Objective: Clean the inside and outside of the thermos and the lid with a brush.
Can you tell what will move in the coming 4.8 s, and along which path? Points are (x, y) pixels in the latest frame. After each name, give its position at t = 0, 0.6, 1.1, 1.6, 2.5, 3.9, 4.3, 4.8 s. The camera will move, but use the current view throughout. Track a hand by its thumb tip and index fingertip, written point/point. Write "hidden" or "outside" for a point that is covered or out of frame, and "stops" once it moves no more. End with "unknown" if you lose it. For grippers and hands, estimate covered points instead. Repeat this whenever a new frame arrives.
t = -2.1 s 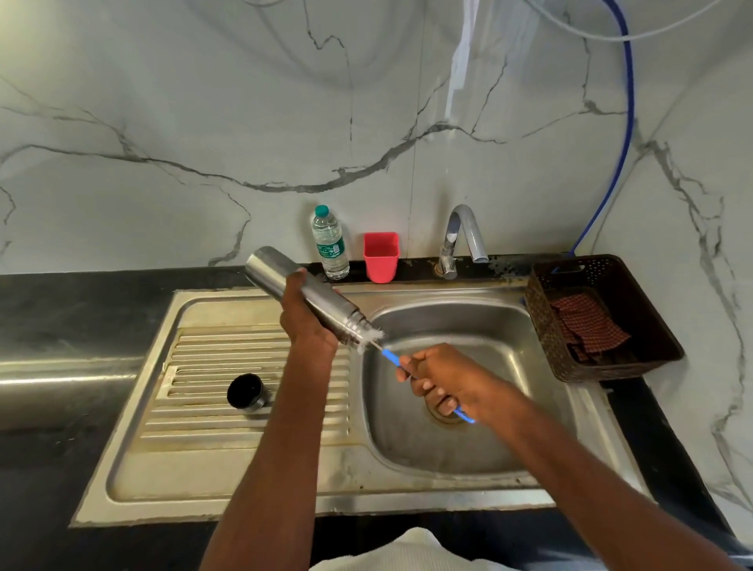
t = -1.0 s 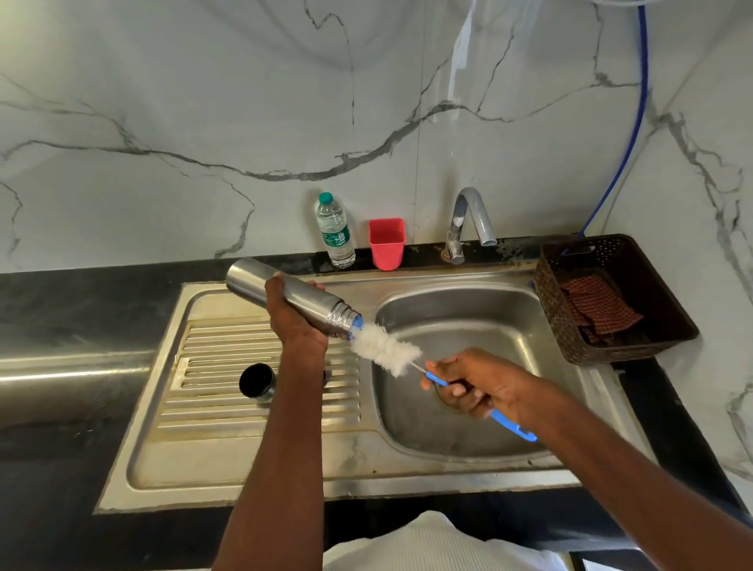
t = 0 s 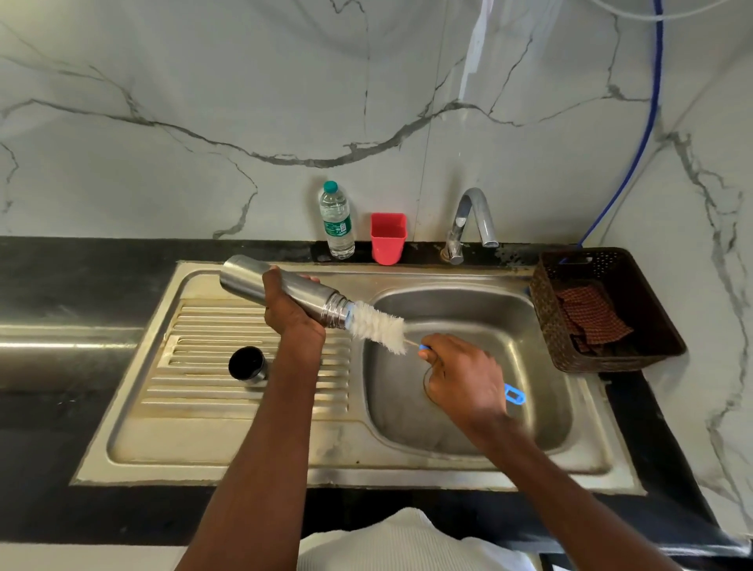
stainless steel thermos: (286, 293) (278, 292) (292, 283) (319, 272) (331, 278) (282, 303) (286, 302) (295, 277)
blue and white bottle brush: (412, 344) (389, 339) (376, 324) (393, 333) (395, 333) (410, 368) (426, 371) (419, 377)
left hand: (286, 267)/(295, 280) (280, 269)/(290, 281) (289, 259)/(303, 268) (312, 256)/(329, 260) (318, 248)/(338, 267) (289, 285)/(298, 300) (297, 283)/(297, 299) (305, 264)/(307, 280)
right hand: (430, 354)/(427, 351) (424, 359)/(413, 355) (391, 340)/(393, 335) (401, 345)/(408, 365) (412, 351)/(411, 350) (415, 377)/(423, 385) (427, 388)/(433, 389) (419, 374)/(419, 387)

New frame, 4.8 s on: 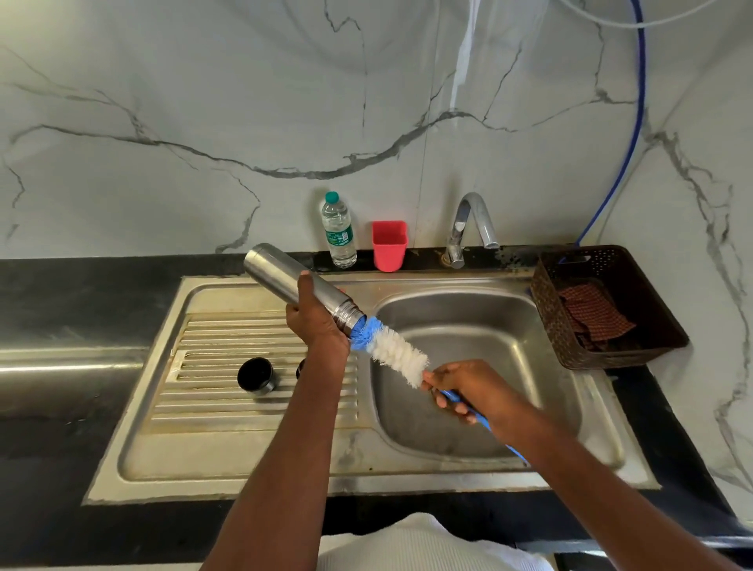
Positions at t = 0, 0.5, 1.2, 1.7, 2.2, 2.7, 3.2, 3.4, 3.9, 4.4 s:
stainless steel thermos: (301, 286) (291, 298) (278, 280) (289, 268) (316, 274) (324, 282) (344, 265) (344, 266) (333, 272) (334, 270)
blue and white bottle brush: (428, 379) (428, 393) (430, 360) (443, 351) (456, 348) (445, 342) (465, 314) (478, 325) (453, 351) (479, 358)
left hand: (311, 273)/(313, 289) (299, 287)/(309, 298) (294, 267)/(285, 282) (301, 248)/(291, 272) (307, 261)/(324, 270) (359, 269)/(342, 273) (379, 274)/(353, 253) (377, 277)/(355, 250) (358, 264)/(339, 257) (373, 279)/(330, 263)
right hand: (429, 376)/(429, 388) (425, 389)/(431, 401) (422, 361)/(420, 373) (445, 347)/(438, 348) (462, 351)/(461, 307) (448, 350)/(432, 291) (457, 308)/(444, 282) (468, 318)/(455, 297) (448, 345)/(437, 330) (483, 366)/(472, 330)

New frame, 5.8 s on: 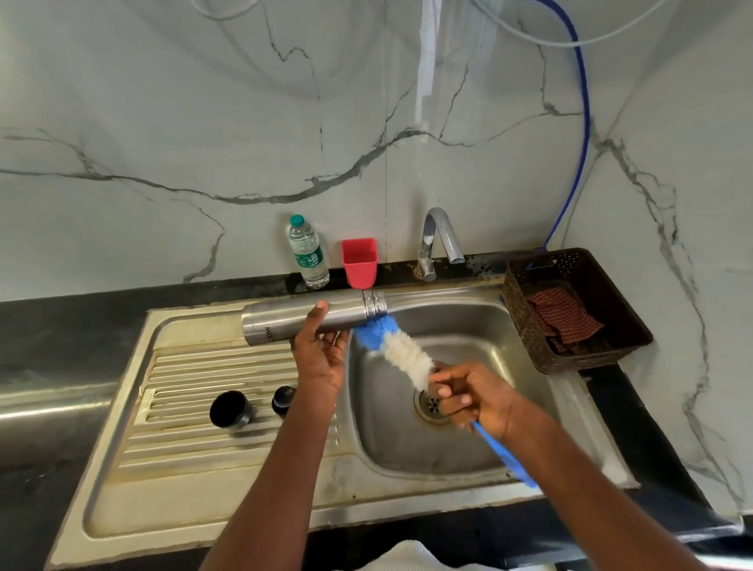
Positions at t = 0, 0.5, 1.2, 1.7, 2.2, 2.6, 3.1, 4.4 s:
stainless steel thermos: (314, 316) (318, 320) (345, 331) (351, 334) (349, 337) (354, 341) (365, 343) (357, 342)
blue and white bottle brush: (438, 389) (456, 377) (427, 372) (440, 334) (445, 330) (453, 328) (453, 332) (437, 363)
left hand: (334, 309)/(323, 308) (301, 297)/(328, 311) (334, 317)/(353, 329) (344, 317)/(370, 328) (339, 306)/(370, 324) (351, 315)/(380, 335) (361, 317)/(388, 335) (348, 323)/(369, 336)
right hand: (436, 385)/(429, 374) (442, 380)/(443, 339) (421, 375)/(408, 344) (418, 333)/(429, 312) (424, 327)/(434, 320) (430, 322)/(445, 316) (434, 324)/(444, 315) (426, 364)/(430, 336)

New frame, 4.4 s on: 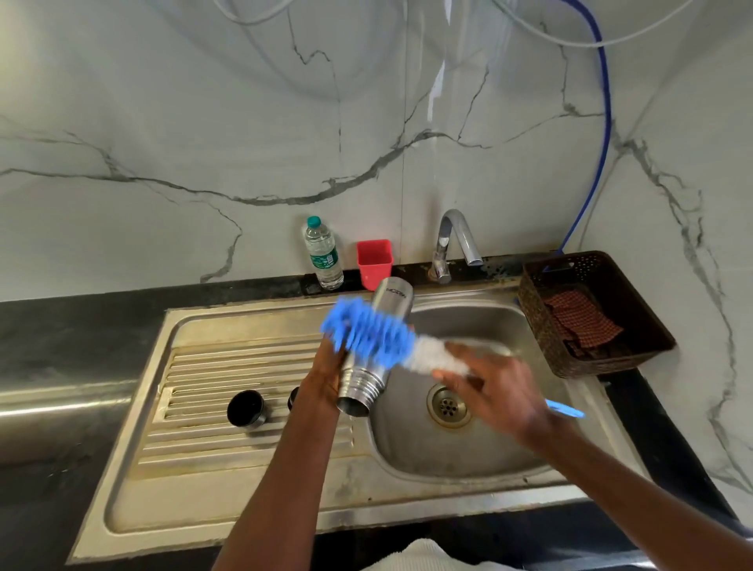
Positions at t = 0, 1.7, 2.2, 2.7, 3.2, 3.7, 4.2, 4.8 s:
stainless steel thermos: (375, 344) hidden (381, 361) (398, 337) (399, 329) (400, 342) (329, 319) (220, 327)
blue and white bottle brush: (456, 366) hidden (476, 346) (512, 312) (489, 308) (448, 333) (468, 380) (401, 395)

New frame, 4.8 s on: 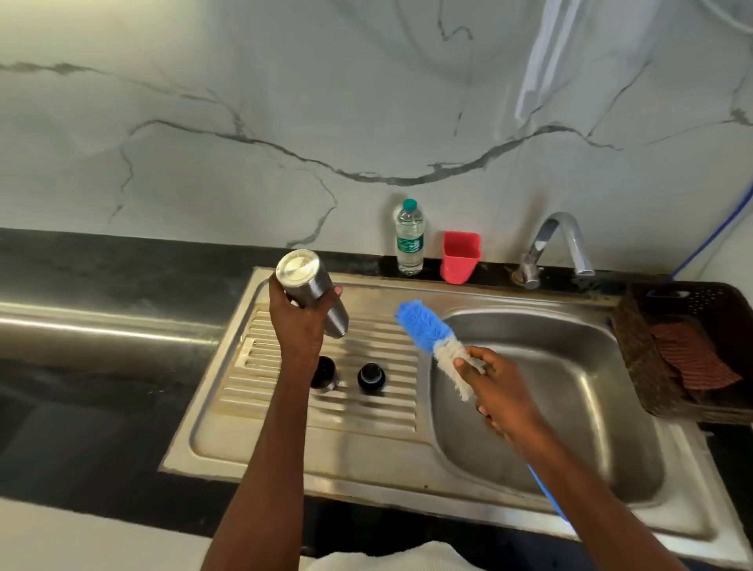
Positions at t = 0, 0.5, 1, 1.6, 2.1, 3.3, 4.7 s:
stainless steel thermos: (314, 292) (293, 305) stops
blue and white bottle brush: (479, 394) (424, 382) (423, 384) (440, 397) (486, 392) (558, 405) (568, 386)
steel cup lid with black interior: (324, 373) (324, 373) (324, 373) (318, 373) (338, 361) (473, 308) (468, 308)
left hand: (343, 290)/(298, 266) (321, 302)/(278, 278) (320, 310)/(274, 283) (337, 372)/(310, 358) (358, 364)/(329, 341) (487, 297)/(486, 295) (472, 287)/(472, 304)
right hand: (460, 357)/(462, 348) (410, 359)/(415, 347) (408, 360)/(413, 345) (425, 376)/(428, 359) (454, 383)/(465, 353) (534, 373)/(525, 369) (531, 372)/(539, 345)

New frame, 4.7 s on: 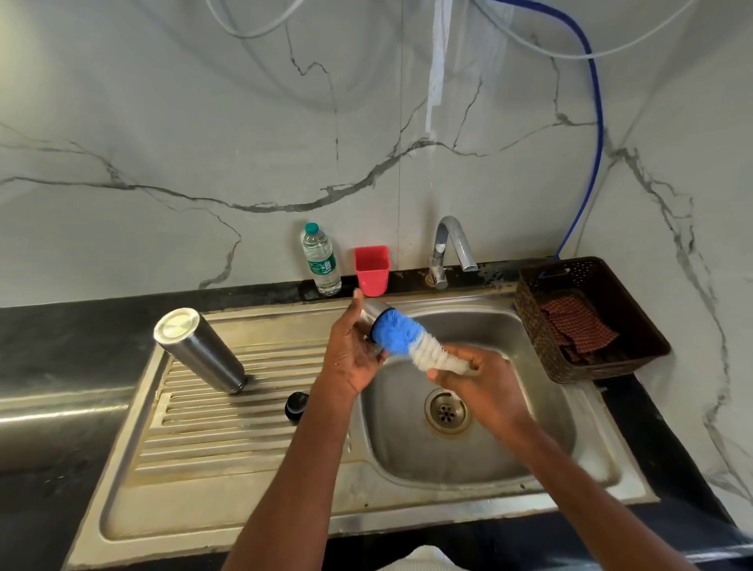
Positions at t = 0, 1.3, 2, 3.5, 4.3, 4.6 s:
blue and white bottle brush: (466, 374) (467, 384) (449, 414) (467, 379) (454, 359) (459, 354)
steel cup lid with black interior: (375, 319) (378, 334) (371, 315) (359, 320) (378, 313) (390, 314)
left hand: (371, 299)/(377, 314) (374, 306)/(386, 325) (376, 310)/(382, 301) (361, 321)/(362, 323) (356, 286)/(398, 298) (376, 289)/(413, 307)
right hand: (432, 369)/(438, 342) (435, 376)/(438, 353) (427, 370)/(415, 387) (444, 368)/(448, 314) (433, 345)/(421, 296) (442, 342)/(424, 292)

